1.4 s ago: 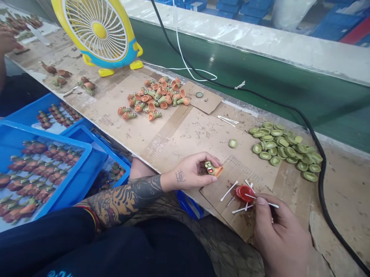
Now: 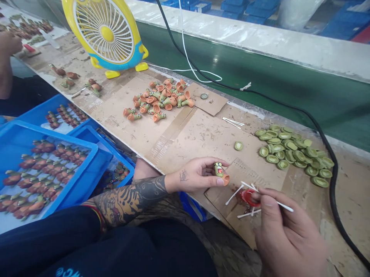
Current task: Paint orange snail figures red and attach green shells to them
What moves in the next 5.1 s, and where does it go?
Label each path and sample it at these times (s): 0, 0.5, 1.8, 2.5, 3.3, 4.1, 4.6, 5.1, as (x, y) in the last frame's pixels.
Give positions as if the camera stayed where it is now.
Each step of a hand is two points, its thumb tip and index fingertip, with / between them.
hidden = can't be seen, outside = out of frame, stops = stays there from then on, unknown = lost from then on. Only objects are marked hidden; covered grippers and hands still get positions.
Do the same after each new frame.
orange and green snail figure: (221, 174) (221, 172) (221, 176) (222, 174) (222, 175) (237, 202) (231, 198) (249, 218)
white cotton swab: (267, 196) (267, 203) (295, 219) (267, 200) stops
green shell: hidden hidden hidden (322, 182) (301, 212) (283, 224) (300, 232) (274, 234)
left hand: (229, 186)/(230, 168) (225, 178)/(231, 161) (228, 178)/(231, 166) (228, 178)/(229, 166) (228, 179)/(229, 167) (244, 225)/(242, 196) (238, 220)/(234, 195) (261, 257)/(255, 219)
right hand: (262, 196)/(257, 191) (264, 202)/(261, 199) (289, 219)/(286, 213) (312, 183)/(324, 181) (294, 209)/(298, 206) (278, 233)/(288, 216) (286, 226)/(297, 230) (269, 241)/(276, 226)

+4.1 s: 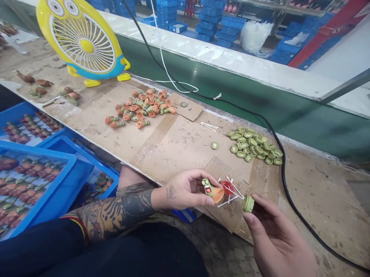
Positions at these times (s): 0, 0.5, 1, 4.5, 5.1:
orange and green snail figure: (212, 191) (208, 188) (221, 202) hidden hidden
green shell: (249, 204) (266, 213) (241, 212) hidden hidden
orange and green snail figure: hidden hidden hidden (133, 149) (169, 150)
left hand: (217, 207)/(216, 186) (212, 205)/(211, 186) (230, 229)/(226, 201) (134, 153)/(136, 153) (172, 153)/(177, 145)
right hand: (245, 212)/(252, 197) (256, 209)/(265, 212) (238, 219)/(241, 205) unknown

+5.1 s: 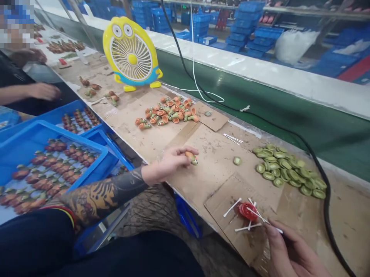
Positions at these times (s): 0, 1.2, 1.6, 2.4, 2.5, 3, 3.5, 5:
white cotton swab: hidden (244, 203) (241, 202) (264, 216) (263, 216) (243, 203) (266, 212) (242, 200)
orange and green snail figure: (191, 158) (219, 194) (220, 195) (218, 189) stops
left hand: (194, 161)/(198, 153) (218, 199)/(226, 193) (220, 201)/(228, 194) (222, 196)/(226, 185) (222, 196)/(225, 185) (222, 197)/(227, 188) (222, 201)/(229, 187) (222, 203)/(226, 192)

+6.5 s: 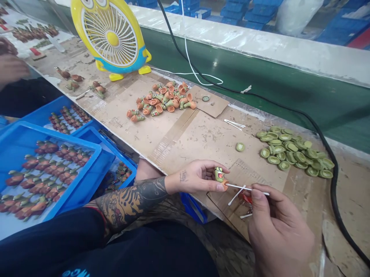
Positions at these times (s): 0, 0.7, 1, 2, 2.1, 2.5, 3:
white cotton swab: (247, 189) (269, 204) stops
orange and green snail figure: (221, 178) (221, 177) (221, 177) (221, 178) (220, 179) (241, 210) (238, 217)
green shell: hidden hidden hidden (311, 216) (310, 215) (257, 219) (251, 221)
left hand: (228, 193)/(230, 175) (227, 185)/(229, 170) (226, 185)/(227, 169) (225, 191)/(224, 171) (225, 192)/(224, 172) (254, 246)/(245, 209) (253, 258)/(246, 221)
right hand: (252, 192)/(252, 187) (287, 212)/(284, 206) (303, 174)/(309, 167) (305, 213)/(305, 209) (306, 216)/(306, 209) (256, 231)/(263, 218) (252, 232)/(253, 223)

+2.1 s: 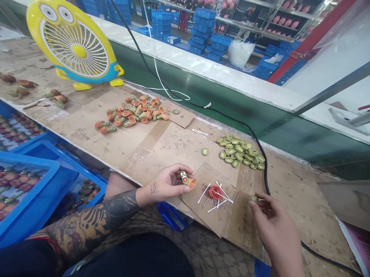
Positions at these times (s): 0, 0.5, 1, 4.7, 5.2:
orange and green snail figure: (188, 181) (202, 203) (200, 209) hidden hidden
green shell: (254, 199) (215, 208) (210, 211) hidden hidden
left hand: (191, 191)/(192, 175) (210, 230)/(206, 203) (209, 239)/(207, 212) (162, 104)/(161, 101) (156, 120)/(159, 119)
right hand: (251, 200)/(253, 196) (215, 219)/(218, 207) (212, 220)/(212, 213) unknown

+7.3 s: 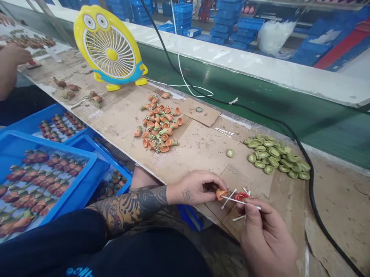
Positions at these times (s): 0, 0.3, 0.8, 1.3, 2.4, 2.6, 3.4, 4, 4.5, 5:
white cotton swab: (241, 202) (245, 203) (263, 206) (271, 210) (265, 204) (257, 205) (243, 199) (258, 201) (259, 204) (245, 195)
orange and green snail figure: (221, 194) (222, 194) (222, 188) (222, 189) (218, 184) (219, 186) (219, 188) (219, 187) (216, 178) (219, 181)
left hand: (223, 198)/(225, 193) (222, 198)/(227, 194) (222, 194)/(227, 185) (222, 194)/(225, 187) (222, 195)/(228, 179) (222, 195)/(224, 180) (223, 199)/(224, 187) (223, 197)/(222, 185) (223, 190)/(219, 176) (224, 193)/(227, 175)
right hand: (246, 206)/(243, 202) (250, 204)/(247, 201) (269, 206)/(265, 206) (276, 209)/(272, 209) (269, 205)/(267, 204) (263, 205)/(260, 207) (247, 200)/(243, 198) (263, 203)/(260, 201) (264, 206)/(262, 207) (251, 194)/(248, 194)

